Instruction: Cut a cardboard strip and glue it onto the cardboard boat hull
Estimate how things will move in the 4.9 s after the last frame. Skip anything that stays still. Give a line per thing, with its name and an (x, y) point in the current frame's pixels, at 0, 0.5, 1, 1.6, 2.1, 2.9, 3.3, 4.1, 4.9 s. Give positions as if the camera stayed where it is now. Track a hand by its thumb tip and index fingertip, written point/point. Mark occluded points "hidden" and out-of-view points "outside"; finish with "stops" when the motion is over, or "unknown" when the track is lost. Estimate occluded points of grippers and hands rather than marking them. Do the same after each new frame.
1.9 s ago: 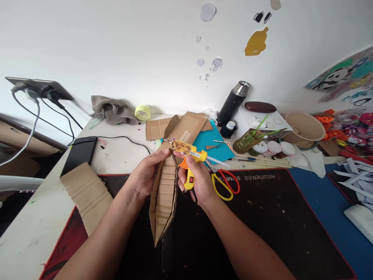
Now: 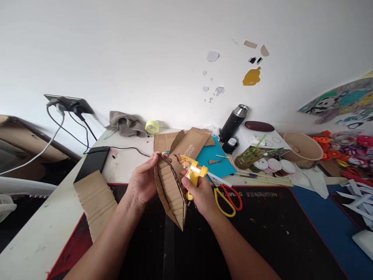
cardboard boat hull: (171, 190) (171, 191) (172, 191) (162, 194) (162, 194) (161, 193) (162, 202) (173, 206) (172, 204)
yellow hot glue gun: (193, 169) (189, 170) (194, 170) (204, 164) (235, 161) (207, 165) (201, 164) (200, 168) (200, 167)
left hand: (161, 155)/(159, 155) (162, 153)/(160, 155) (165, 154)/(165, 159) (114, 150)/(107, 157) (87, 141)/(89, 150) (156, 172)/(147, 176) (173, 167)/(168, 173) (181, 171)/(177, 178) (182, 171)/(177, 178)
right hand: (181, 175)/(181, 175) (174, 181)/(176, 177) (179, 174)/(183, 175) (193, 165)/(191, 170) (222, 154)/(223, 163) (197, 162)/(197, 171) (192, 166)/(189, 170) (187, 171)/(186, 170) (188, 169)/(186, 171)

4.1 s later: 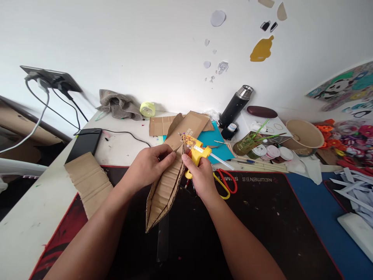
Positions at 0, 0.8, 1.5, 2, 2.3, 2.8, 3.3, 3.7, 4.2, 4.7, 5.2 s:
cardboard boat hull: (166, 187) (165, 186) (163, 188) (160, 192) (156, 196) (154, 192) (158, 178) (183, 151) (181, 150) (177, 150) (171, 147)
yellow hot glue gun: (196, 152) (196, 151) (194, 152) (197, 151) (197, 151) (197, 149) (201, 150) (229, 146) (225, 146) (220, 147) (214, 147)
left hand: (176, 154)/(172, 162) (177, 154)/(173, 161) (181, 155)/(175, 162) (183, 160)/(175, 166) (183, 163)/(181, 167) (177, 163)/(175, 157) (170, 142)/(173, 151) (151, 128)/(168, 142) (167, 143)/(164, 134) (165, 150)/(161, 131) (160, 140)/(154, 132)
right hand: (182, 154)/(182, 153) (183, 152)/(182, 155) (178, 156)/(182, 161) (184, 151)/(182, 156) (184, 153)/(185, 157) (186, 150)/(184, 159) (188, 150)/(188, 152) (215, 141)/(214, 144) (210, 142)/(210, 145) (205, 142)/(205, 147) (198, 146)/(199, 149)

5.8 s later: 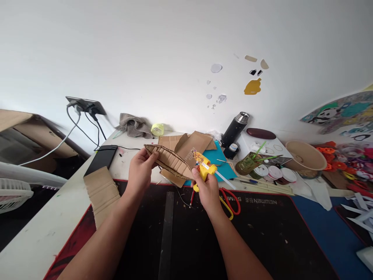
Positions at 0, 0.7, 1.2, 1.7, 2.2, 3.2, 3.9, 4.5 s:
cardboard boat hull: (171, 162) (181, 188) (179, 189) (175, 193) (177, 191) (175, 192) stops
yellow hot glue gun: (204, 166) (199, 168) (194, 169) (191, 171) (193, 170) (191, 171) stops
left hand: (161, 151)/(159, 149) (180, 163)/(178, 158) (180, 165)/(177, 163) (179, 164)/(175, 165) (180, 167)/(179, 163) (181, 166)/(178, 167) (176, 158)/(174, 166) (174, 156)/(176, 159)
right hand: (193, 166)/(192, 170) (185, 174)/(188, 172) (182, 175)/(185, 174) (180, 178)/(182, 175) (182, 176)/(184, 175) (180, 178)/(183, 177) stops

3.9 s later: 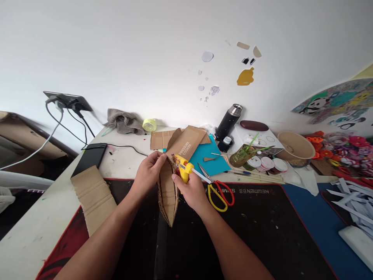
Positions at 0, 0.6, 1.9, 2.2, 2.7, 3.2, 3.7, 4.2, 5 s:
cardboard boat hull: (168, 191) (168, 191) (173, 187) (172, 187) (175, 184) (175, 178) (157, 161) (143, 159) (149, 182)
yellow hot glue gun: (184, 167) (183, 168) (185, 165) (185, 166) (189, 164) (192, 162) (198, 158) (196, 164) (195, 162)
left hand: (168, 153)/(167, 162) (166, 152)/(169, 155) (159, 151)/(156, 156) (156, 146)/(155, 156) (149, 142)/(155, 150) (172, 164)/(172, 156) (154, 153)/(162, 143) (149, 151)/(157, 147) (163, 159)/(166, 156)
right hand: (173, 174)/(174, 172) (172, 174)/(174, 172) (172, 173)/(174, 172) (170, 176)/(174, 173) (175, 172)/(177, 170) (179, 167)/(180, 165) (197, 158)/(186, 165) (191, 165)/(181, 175) (189, 161)/(181, 172)

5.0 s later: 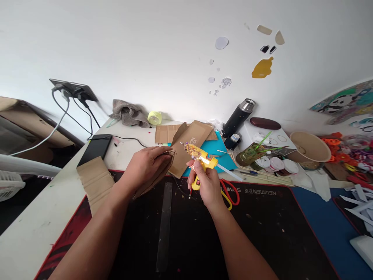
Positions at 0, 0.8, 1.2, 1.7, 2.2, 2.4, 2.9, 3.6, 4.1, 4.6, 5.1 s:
cardboard boat hull: (153, 177) (152, 168) (151, 167) (149, 164) (151, 165) (151, 165) (151, 166) (150, 165) (134, 157) (132, 157) (129, 156)
yellow hot glue gun: (202, 159) (206, 156) (214, 162) (209, 164) (207, 164) (207, 165) (206, 165) (205, 166) stops
left hand: (168, 154)/(171, 151) (176, 157)/(176, 161) (178, 157)/(175, 160) (178, 152)/(175, 156) (179, 153)/(177, 157) (179, 154)/(177, 158) (181, 155)/(177, 159) (179, 154)/(177, 158) (179, 154)/(176, 157) stops
right hand: (196, 158)/(186, 168) (201, 156)/(193, 166) (211, 162)/(197, 173) (206, 163)/(197, 178) (203, 164)/(195, 180) (203, 164)/(196, 181) (202, 165)/(197, 183) (200, 165)/(198, 184) (200, 165)/(199, 184) (199, 166)/(198, 186) (197, 167)/(198, 186)

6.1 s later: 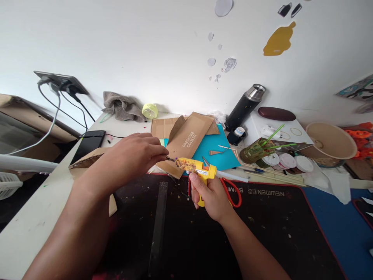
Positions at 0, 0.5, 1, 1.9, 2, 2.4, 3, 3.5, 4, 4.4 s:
cardboard boat hull: (112, 158) (112, 158) (112, 159) (112, 165) (113, 167) (135, 172) (141, 178) (142, 181) stops
left hand: (166, 155)/(167, 158) (167, 155)/(167, 159) (167, 155)/(167, 159) (165, 155)/(163, 160) (164, 155)/(162, 161) (166, 150)/(164, 158) (174, 147)/(170, 153) stops
right hand: (189, 170)/(195, 193) (188, 170)/(195, 194) (188, 171)/(195, 196) (189, 171)/(196, 197) (190, 171)/(196, 196) (194, 168)/(190, 184) (195, 170)/(189, 182) (197, 169)/(192, 182) (195, 169)/(194, 184) (194, 169)/(197, 190)

